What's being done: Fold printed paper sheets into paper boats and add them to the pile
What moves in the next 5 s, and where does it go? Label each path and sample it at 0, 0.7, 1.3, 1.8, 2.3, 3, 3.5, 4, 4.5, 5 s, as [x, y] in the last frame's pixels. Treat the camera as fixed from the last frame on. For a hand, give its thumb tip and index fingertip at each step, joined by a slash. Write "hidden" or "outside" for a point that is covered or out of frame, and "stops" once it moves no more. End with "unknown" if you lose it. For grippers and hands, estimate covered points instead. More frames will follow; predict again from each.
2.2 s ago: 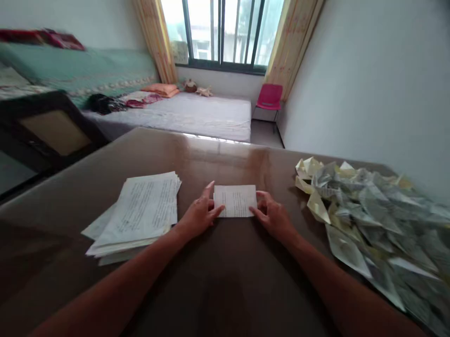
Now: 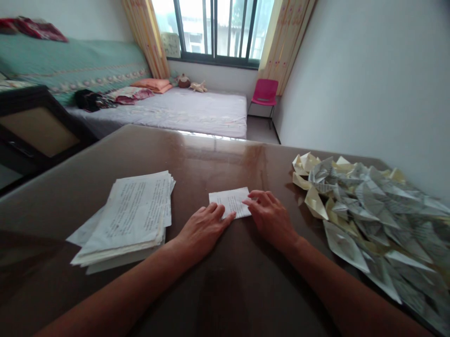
folded printed paper sheet: [231, 203] [231, 203] [229, 197] [234, 204] [235, 204] [242, 211] [239, 206] stops
left hand: [224, 225]/[235, 214] [217, 226]/[217, 227] [216, 215]/[218, 216] [225, 226]/[233, 219] [226, 221]/[229, 220] [230, 225]/[233, 223] [224, 222]/[224, 222] [225, 222]/[230, 221] [224, 223]/[228, 220] [232, 229]/[236, 217]
right hand: [250, 210]/[242, 203] [249, 221]/[253, 219] [249, 210]/[246, 204] [249, 224]/[247, 224] [249, 223]/[244, 222] [251, 228]/[244, 223] [247, 205]/[249, 208] [242, 202]/[251, 205] [239, 200]/[249, 204] [241, 199]/[248, 201]

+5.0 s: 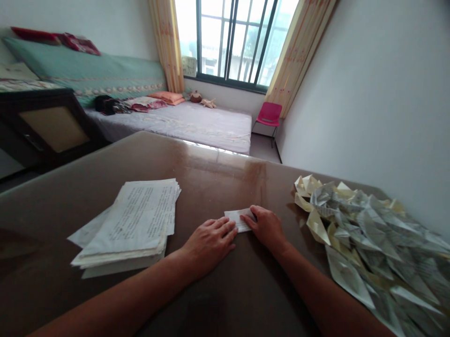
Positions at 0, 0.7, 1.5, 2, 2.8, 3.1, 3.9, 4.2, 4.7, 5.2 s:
folded printed paper sheet: [239, 220] [239, 221] [258, 225] [255, 235] [242, 223] [242, 223] [242, 222] [242, 222] [244, 224] [246, 223]
left hand: [234, 245]/[239, 232] [227, 241]/[230, 233] [236, 235]/[248, 218] [238, 242]/[248, 240] [229, 243]/[238, 242] [230, 243]/[238, 243] [233, 244]/[244, 240] [235, 245]/[242, 241] [235, 247]/[240, 241] [230, 235]/[238, 228]
right hand: [244, 214]/[250, 217] [248, 255]/[249, 230] [270, 211]/[270, 196] [256, 214]/[255, 204] [252, 234]/[257, 244] [252, 231]/[258, 240] [252, 233]/[260, 240] [252, 232]/[260, 240] [256, 256]/[251, 255] [264, 250]/[261, 252]

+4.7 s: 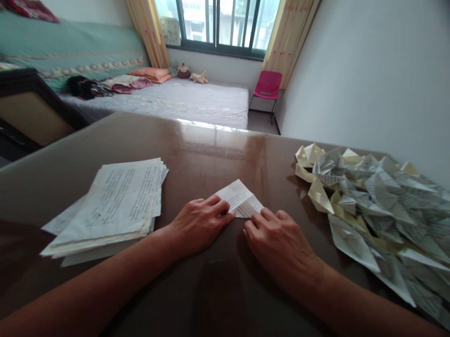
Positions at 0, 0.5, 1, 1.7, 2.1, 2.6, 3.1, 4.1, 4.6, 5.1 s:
folded printed paper sheet: [238, 199] [239, 198] [238, 197] [236, 204] [237, 203] [238, 203] [238, 202] [237, 204] [236, 204] [235, 245]
left hand: [227, 223]/[234, 217] [222, 212]/[231, 204] [224, 213]/[232, 202] [228, 217]/[225, 219] [229, 209]/[223, 212] [229, 207]/[223, 209] [228, 220]/[236, 217] [226, 221]/[241, 220] [228, 216]/[234, 186] [241, 228]/[244, 203]
right hand: [250, 231]/[246, 231] [260, 224]/[257, 226] [255, 204]/[253, 204] [247, 223]/[241, 221] [245, 224]/[242, 216] [246, 226]/[239, 222] [244, 228]/[238, 223] [243, 207]/[241, 203] [248, 199]/[245, 175] [246, 226]/[249, 189]

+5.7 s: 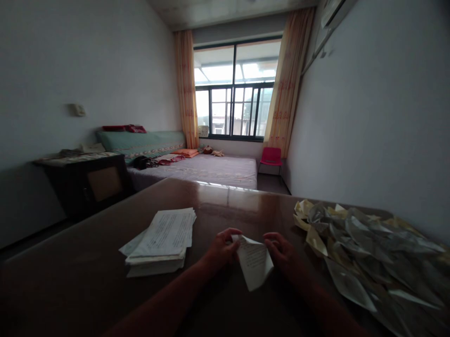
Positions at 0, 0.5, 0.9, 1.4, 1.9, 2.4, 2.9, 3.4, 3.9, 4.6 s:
folded printed paper sheet: [254, 261] [257, 255] [259, 250] [261, 263] [257, 260] [252, 261] [250, 258] [251, 260] stops
left hand: [244, 242]/[243, 235] [248, 248]/[247, 240] [250, 269]/[252, 255] [252, 280]/[257, 258] [251, 272]/[253, 250] [249, 277]/[254, 263] [246, 275]/[251, 254] [247, 272]/[251, 262] [246, 277]/[252, 261] [244, 271]/[252, 265]
right hand: [266, 240]/[263, 239] [266, 245]/[267, 256] [266, 247]/[265, 240] [267, 253]/[261, 235] [263, 252]/[261, 253] [261, 282]/[256, 263] [260, 279]/[252, 255] [262, 278]/[252, 258] [263, 277]/[253, 261] [267, 275]/[255, 264]

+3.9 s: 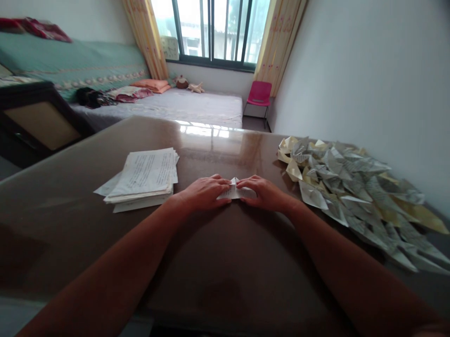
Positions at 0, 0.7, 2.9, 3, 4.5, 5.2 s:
left hand: [230, 201]/[235, 189] [227, 197]/[234, 193] [226, 197]/[229, 198] unknown
right hand: [244, 200]/[236, 189] [248, 198]/[238, 192] [243, 198]/[239, 197] [243, 199]/[239, 197] [248, 188]/[248, 188] [248, 188]/[248, 187]

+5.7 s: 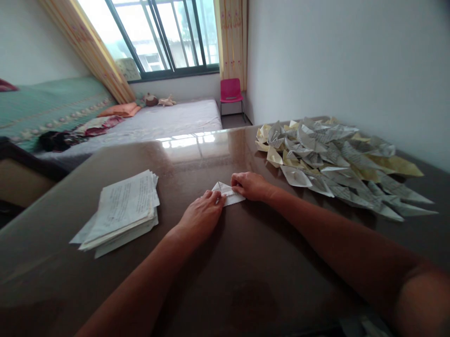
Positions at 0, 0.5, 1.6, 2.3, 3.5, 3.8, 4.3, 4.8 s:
folded printed paper sheet: [225, 194] [225, 194] [222, 207] [219, 176] [224, 187] stops
left hand: [218, 209]/[228, 200] [210, 209]/[218, 203] [218, 207]/[217, 186] [216, 186]/[207, 175] [212, 189]/[211, 185] [212, 191]/[216, 182] [217, 200]/[228, 192] [208, 199]/[212, 198]
right hand: [234, 187]/[233, 187] [242, 204]/[241, 209] [229, 207]/[222, 191] [222, 186]/[222, 183] [237, 183]/[237, 181] [237, 183]/[239, 180] [236, 193]/[235, 195] [244, 190]/[245, 191]

